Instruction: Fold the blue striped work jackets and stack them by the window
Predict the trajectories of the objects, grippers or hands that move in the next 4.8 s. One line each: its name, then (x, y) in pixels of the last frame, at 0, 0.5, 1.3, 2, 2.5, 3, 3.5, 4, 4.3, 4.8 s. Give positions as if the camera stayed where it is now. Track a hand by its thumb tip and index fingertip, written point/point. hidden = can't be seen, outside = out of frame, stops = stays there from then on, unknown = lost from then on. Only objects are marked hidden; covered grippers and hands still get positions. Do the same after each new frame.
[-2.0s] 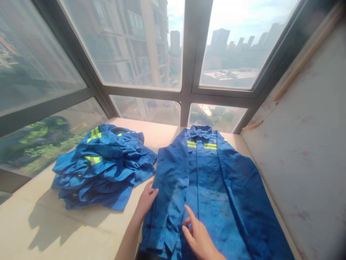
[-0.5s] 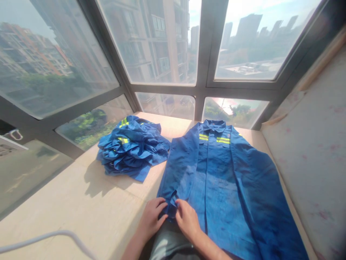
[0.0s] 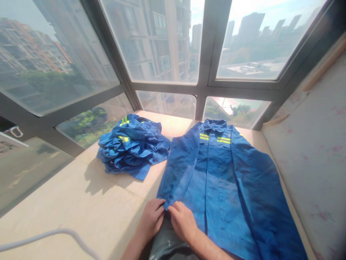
blue work jacket with yellow stripes: (216, 184) (215, 182) (213, 182) (209, 178) (209, 178) (208, 177) (207, 177) stops
left hand: (162, 212)/(168, 210) (160, 204)/(165, 198) (161, 201)/(164, 196) (160, 196)/(158, 189) (178, 196)/(180, 189) outside outside/(290, 257) (285, 244)/(269, 230) (277, 245)/(267, 235) (271, 242)/(266, 236)
right hand: (175, 215)/(169, 214) (168, 219)/(167, 205) (167, 216)/(166, 203) (251, 210)/(251, 201) (281, 240)/(295, 236) (285, 248)/(284, 243) (287, 251)/(283, 248) (288, 240)/(275, 245) (290, 230)/(278, 232) (284, 223)/(273, 225)

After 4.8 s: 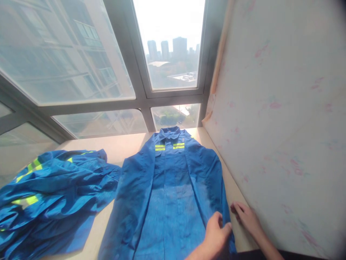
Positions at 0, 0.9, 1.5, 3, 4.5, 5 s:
blue work jacket with yellow stripes: (167, 196) (170, 199) (170, 199) (173, 198) (166, 195) (159, 200)
left hand: (230, 230)/(226, 227) outside/(234, 244) outside outside/(245, 236) (208, 232)/(206, 231) (171, 239)/(166, 225)
right hand: (234, 203)/(230, 208) (241, 232)/(241, 220) (245, 240)/(241, 230) (244, 219)/(239, 212) (195, 148)/(195, 144) (170, 168)/(165, 164)

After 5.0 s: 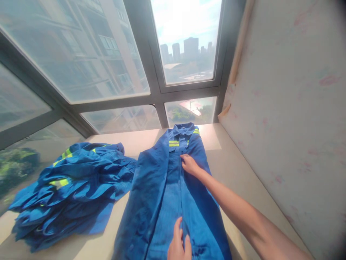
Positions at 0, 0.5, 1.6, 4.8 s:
blue work jacket with yellow stripes: (174, 194) (174, 194) (208, 190) (199, 177)
left hand: (187, 236)/(181, 221) (183, 246)/(183, 222) (178, 238)/(180, 221) unknown
right hand: (184, 162)/(179, 158) (184, 164)/(182, 156) (211, 160)/(206, 154) (165, 148)/(168, 148)

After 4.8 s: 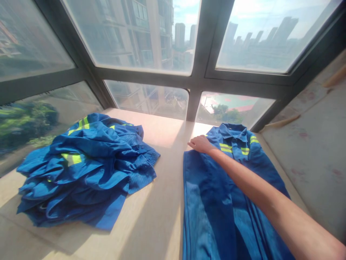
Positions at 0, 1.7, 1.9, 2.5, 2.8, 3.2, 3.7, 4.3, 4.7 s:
blue work jacket with yellow stripes: (232, 196) (268, 227) (283, 231) (270, 232) (257, 217) (292, 253) stops
right hand: (191, 144)/(193, 145) (236, 156)/(231, 148) (227, 162)/(223, 154) (205, 168)/(205, 159) (200, 161)/(200, 153) (254, 256)/(245, 243) outside outside (235, 238)/(226, 214)

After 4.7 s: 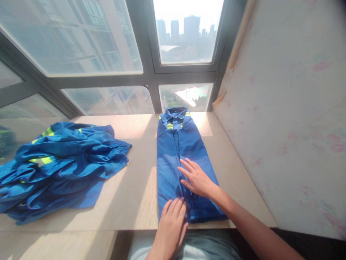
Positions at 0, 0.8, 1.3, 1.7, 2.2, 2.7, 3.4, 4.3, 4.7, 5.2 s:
blue work jacket with yellow stripes: (182, 162) (182, 162) (182, 162) (182, 162) (182, 162) (182, 162) (185, 152) (183, 159) (187, 169) (187, 169)
left hand: (185, 221)/(188, 205) (186, 223)/(193, 210) (181, 220)/(192, 209) (184, 227)/(194, 209) (181, 212)/(188, 203) (166, 139)/(167, 133) (174, 127)/(172, 122) (173, 137)/(172, 133) (177, 200)/(182, 187) (177, 222)/(183, 209)
right hand: (182, 181)/(177, 169) (176, 182)/(172, 170) (177, 181)/(173, 170) (179, 175)/(176, 166) (185, 178)/(181, 165) (175, 159)/(173, 149) (175, 157)/(174, 148) (176, 158)/(174, 149) (177, 158)/(175, 149) (194, 187)/(189, 177)

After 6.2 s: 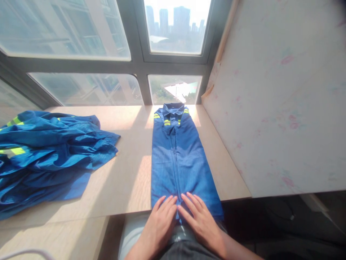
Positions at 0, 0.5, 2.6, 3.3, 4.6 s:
left hand: (169, 218)/(180, 208) (172, 223)/(177, 208) (157, 157)/(157, 156) (152, 178)/(152, 181) (171, 160)/(173, 150)
right hand: (189, 217)/(177, 208) (179, 219)/(172, 210) (197, 149)/(197, 144) (207, 171)/(208, 168) (190, 157)/(188, 148)

